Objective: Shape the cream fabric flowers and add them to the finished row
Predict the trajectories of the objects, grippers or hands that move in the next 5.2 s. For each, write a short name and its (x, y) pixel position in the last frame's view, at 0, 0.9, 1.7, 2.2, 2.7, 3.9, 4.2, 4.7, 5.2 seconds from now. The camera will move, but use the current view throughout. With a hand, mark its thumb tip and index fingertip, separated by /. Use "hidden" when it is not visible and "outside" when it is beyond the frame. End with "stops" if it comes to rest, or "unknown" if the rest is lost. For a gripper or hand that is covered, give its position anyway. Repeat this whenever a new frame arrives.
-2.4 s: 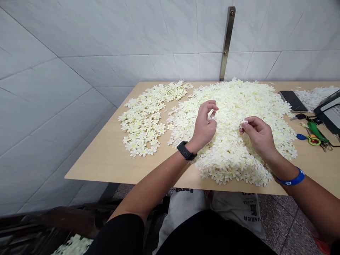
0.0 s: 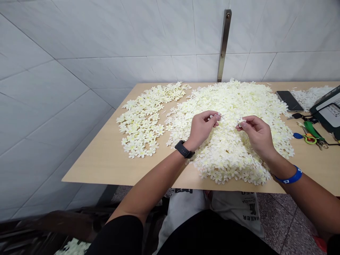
cream fabric flower: (218, 118) (235, 129) (232, 129) (232, 130) (234, 130) hidden hidden hidden hidden
left hand: (221, 116)/(220, 116) (233, 127)/(235, 129) (233, 127)/(231, 129) (232, 128)/(233, 133) (237, 127)/(228, 133) (195, 100)/(199, 97) (181, 90)/(178, 85) (216, 119)/(221, 120) (234, 137)/(238, 136)
right hand: (239, 122)/(241, 122) (235, 127)/(234, 130) (232, 128)/(234, 129) (231, 130)/(234, 131) (234, 127)/(235, 132) (247, 121)/(242, 115) (246, 122)/(241, 119) (245, 125)/(241, 118) (240, 136)/(233, 135)

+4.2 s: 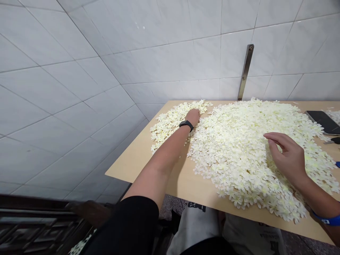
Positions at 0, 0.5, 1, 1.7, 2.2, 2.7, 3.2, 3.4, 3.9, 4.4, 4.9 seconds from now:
cream fabric flower: hidden hidden hidden (259, 154) (261, 152) (255, 158) (252, 160) (255, 158) (253, 159) (256, 156) (252, 158)
left hand: (204, 107)/(202, 102) (238, 136)/(243, 137) (257, 156)/(262, 155) (259, 150)/(245, 159) (261, 147)/(251, 158) (263, 164)/(243, 165) (265, 172)/(238, 163) (263, 164)/(242, 167) (264, 169)/(243, 171) (258, 162)/(253, 173) (259, 165)/(247, 170)
right hand: (270, 141)/(264, 138) (270, 145)/(265, 136) (265, 155)/(256, 153) (258, 150)/(267, 164) (261, 148)/(267, 161) (254, 159)/(260, 169) (254, 164)/(259, 172) (256, 161)/(259, 170) (255, 159)/(259, 171) (257, 154)/(260, 168) (253, 158)/(261, 170)

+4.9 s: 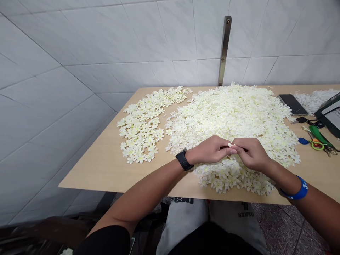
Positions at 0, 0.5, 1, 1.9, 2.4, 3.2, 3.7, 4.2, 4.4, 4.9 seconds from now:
cream fabric flower: (231, 145) (230, 145) (232, 143) (231, 142) (236, 141) (234, 138) (232, 141) (231, 141) (234, 140) (230, 150)
left hand: (237, 152)/(227, 157) (240, 151)/(225, 159) (241, 150)/(226, 160) (243, 148)/(228, 159) (239, 147)/(232, 156) (234, 139)/(230, 148) (233, 142)/(230, 153) (237, 148)/(228, 153) (236, 143)/(231, 155) (241, 161)/(219, 157)
right hand: (233, 146)/(240, 155) (233, 146)/(241, 158) (233, 142)/(242, 156) (233, 141)/(239, 154) (237, 136)/(246, 149) (233, 141)/(235, 146) (231, 142)/(237, 151) (232, 142)/(238, 152) (233, 142)/(240, 151) (234, 150)/(239, 159)

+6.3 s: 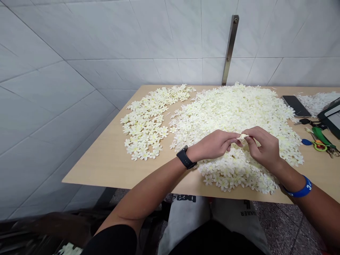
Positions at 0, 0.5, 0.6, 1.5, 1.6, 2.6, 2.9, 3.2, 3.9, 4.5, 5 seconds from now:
cream fabric flower: (243, 137) (234, 148) (237, 143) (234, 145) (236, 147) (237, 138) (239, 137) (234, 146) (235, 140) stops
left hand: (237, 140)/(242, 147) (233, 148)/(223, 153) (232, 145)/(224, 152) (243, 154)/(227, 153) (246, 153)/(228, 155) (239, 142)/(235, 151) (241, 143)/(236, 146) (244, 156)/(223, 154) (232, 142)/(230, 150) (234, 140)/(228, 150) (234, 140)/(231, 148)
right hand: (246, 136)/(240, 137) (237, 146)/(232, 148) (238, 143)/(236, 146) (237, 146)/(236, 152) (239, 147)/(237, 153) (238, 140)/(236, 139) (241, 139)/(238, 138) (238, 145)/(232, 148) (239, 140)/(237, 142) (237, 140)/(236, 143) (237, 140)/(235, 140)

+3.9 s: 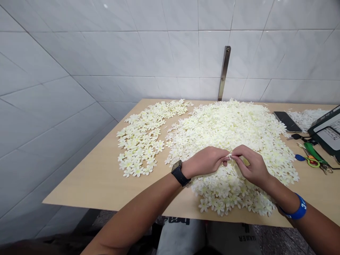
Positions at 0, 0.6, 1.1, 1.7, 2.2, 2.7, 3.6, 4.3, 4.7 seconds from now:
cream fabric flower: (229, 156) (229, 155) (229, 156) (226, 161) (230, 156) (230, 157) (233, 156) (232, 154) (236, 155)
left hand: (227, 158)/(226, 166) (229, 156)/(224, 166) (229, 156)/(227, 164) (233, 170)/(223, 168) (231, 156)/(227, 168) (228, 160)/(228, 166) (232, 158)/(230, 170) (232, 153)/(220, 161) (236, 149)/(224, 160)
right hand: (233, 156)/(231, 159) (232, 156)/(231, 160) (232, 157)/(229, 156) (230, 160)/(225, 163) (229, 156)/(229, 159) (232, 156)/(233, 159) (234, 156)/(232, 160) (232, 156)/(241, 168) (235, 152)/(242, 166)

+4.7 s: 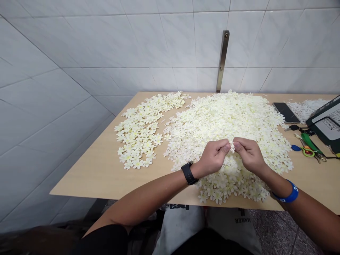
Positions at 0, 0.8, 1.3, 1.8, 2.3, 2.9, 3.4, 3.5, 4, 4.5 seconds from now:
cream fabric flower: (232, 147) (237, 143) (238, 137) (226, 120) (223, 121) (224, 122) (224, 128) (224, 129) (228, 131) (226, 135)
left hand: (232, 141)/(221, 152) (218, 137)/(217, 131) (221, 171)/(219, 138) (226, 117)/(227, 118) (222, 119)/(222, 121) (223, 119)/(221, 122) (220, 125)/(222, 129) (219, 125)/(221, 128) (226, 132)/(228, 132) (224, 132)/(227, 135)
right hand: (231, 144)/(238, 157) (237, 147)/(238, 154) (239, 139)/(236, 146) (230, 117)/(227, 126) (224, 122)/(225, 120) (225, 122)/(227, 122) (225, 131)/(227, 130) (226, 130)/(228, 130) (226, 136)/(227, 135) (225, 139)/(227, 137)

